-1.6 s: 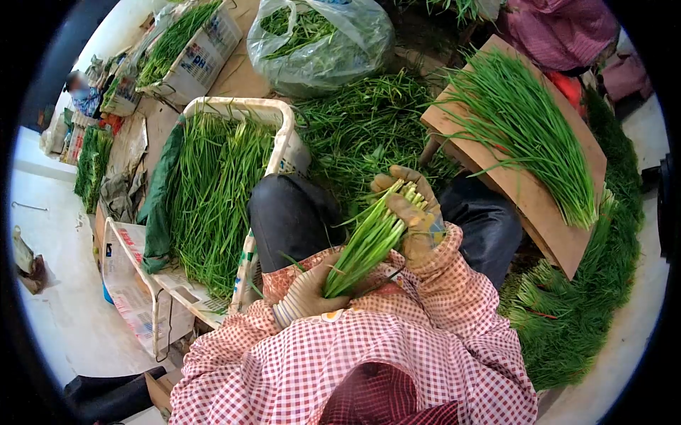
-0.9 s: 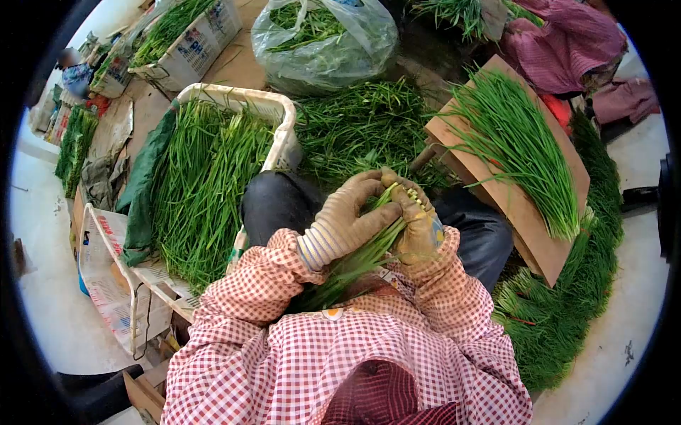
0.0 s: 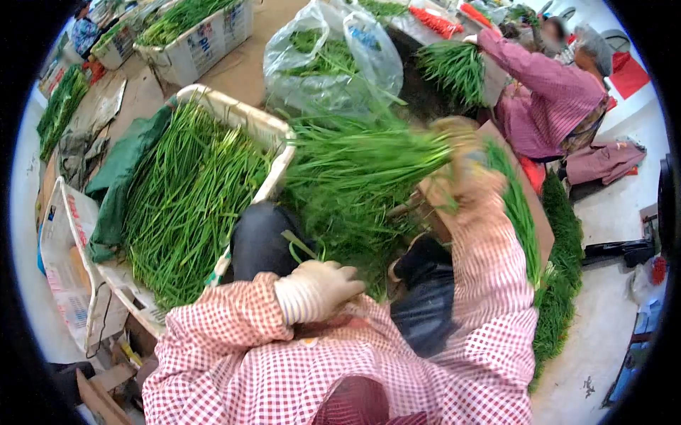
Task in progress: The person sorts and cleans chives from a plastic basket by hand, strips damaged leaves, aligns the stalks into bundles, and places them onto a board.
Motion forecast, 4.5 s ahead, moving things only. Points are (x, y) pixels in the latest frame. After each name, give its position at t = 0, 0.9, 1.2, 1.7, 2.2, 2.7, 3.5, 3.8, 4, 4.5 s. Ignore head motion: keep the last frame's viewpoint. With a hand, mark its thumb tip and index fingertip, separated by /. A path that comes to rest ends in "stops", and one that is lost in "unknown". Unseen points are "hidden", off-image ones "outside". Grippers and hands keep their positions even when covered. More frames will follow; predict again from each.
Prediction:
handful of green chives: (367, 154) (383, 253) (391, 224) (352, 189) (381, 177) (380, 136) (400, 166) (369, 180) (357, 209) (342, 204)
left hand: (343, 302)/(359, 283) (388, 222)/(388, 199) (350, 227)/(354, 216) (343, 298)/(345, 287) (362, 249)/(379, 230) (381, 299)/(386, 291) (433, 308)/(433, 300) (392, 238)/(449, 238) (315, 204)/(399, 212) (324, 188)/(366, 171)
right hand: (475, 126)/(467, 119) (421, 188)/(411, 185) (448, 159)/(439, 156) (434, 147)/(427, 145) (455, 125)/(449, 131) (416, 89)/(414, 91) (499, 116)/(484, 111) (428, 183)/(421, 161) (354, 297)/(350, 287) (408, 308)/(407, 292)

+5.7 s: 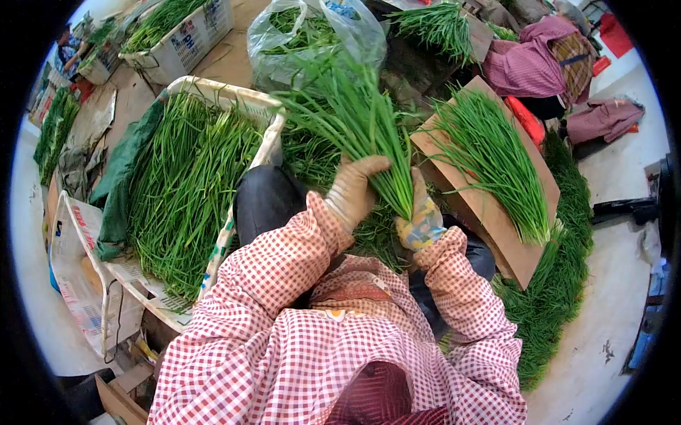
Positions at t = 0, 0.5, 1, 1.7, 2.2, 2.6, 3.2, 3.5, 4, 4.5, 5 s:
handful of green chives: (367, 133) (379, 152) (367, 161) (368, 169) (378, 149) (357, 187) (385, 215) (384, 215) (377, 214) (399, 194) (369, 197)
left hand: (383, 159)/(389, 149) (378, 194)/(378, 180) (363, 181)/(352, 161) (337, 160)/(331, 156) (356, 267)/(344, 257) (403, 244)/(421, 232) (358, 202)/(357, 187) (359, 219)/(359, 201) (342, 200)/(335, 193) (376, 283)/(377, 259) (367, 199)/(394, 186)
right hand: (396, 217)/(413, 168) (388, 217)/(411, 171) (384, 217)/(398, 183) (392, 223)/(404, 189) (415, 182)/(399, 177) (396, 238)/(408, 183) (408, 257)/(395, 238) (405, 267)/(392, 239) (395, 268)/(389, 238) (416, 238)/(405, 224) (413, 279)/(413, 230)

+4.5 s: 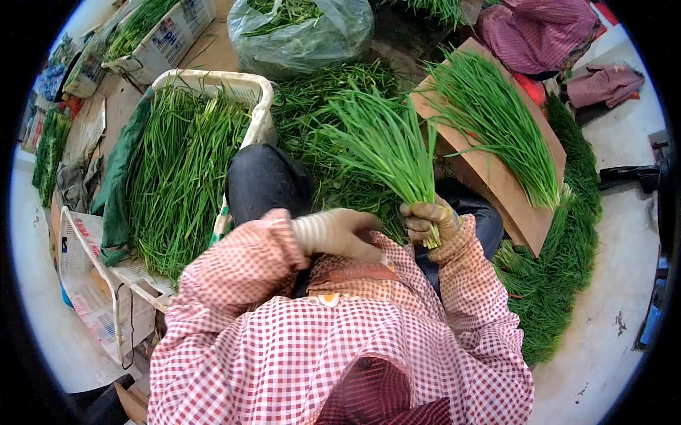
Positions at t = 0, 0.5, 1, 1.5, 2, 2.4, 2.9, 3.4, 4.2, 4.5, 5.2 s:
handful of green chives: (396, 159) (364, 164) (517, 137) (517, 127) (521, 125) (529, 133) (530, 131) (515, 125) (497, 116) (491, 113) (497, 124)
pile of cleaned chives: (498, 122) (498, 122) (498, 122) (491, 114) (486, 107) (489, 108) (494, 113) (484, 112) (479, 114) (476, 112) (477, 123)
left hand: (378, 256)/(379, 231) (361, 166)/(390, 150) (513, 103)/(523, 105) (505, 51)/(496, 29) (520, 176)/(550, 158) (518, 175)/(544, 157) (523, 174)/(552, 158) (521, 179)/(544, 162) (523, 181)/(538, 165) (523, 180)/(537, 163) (423, 19)/(423, 15)
right hand: (418, 205)/(405, 190) (419, 249)/(415, 197) (532, 200)/(540, 181) (539, 187)/(543, 167) (533, 185)/(543, 164) (547, 188)/(555, 179) (554, 190)/(559, 184) (558, 168)/(568, 167) (531, 169)/(542, 153) (532, 177)/(545, 156) (527, 190)/(540, 163)

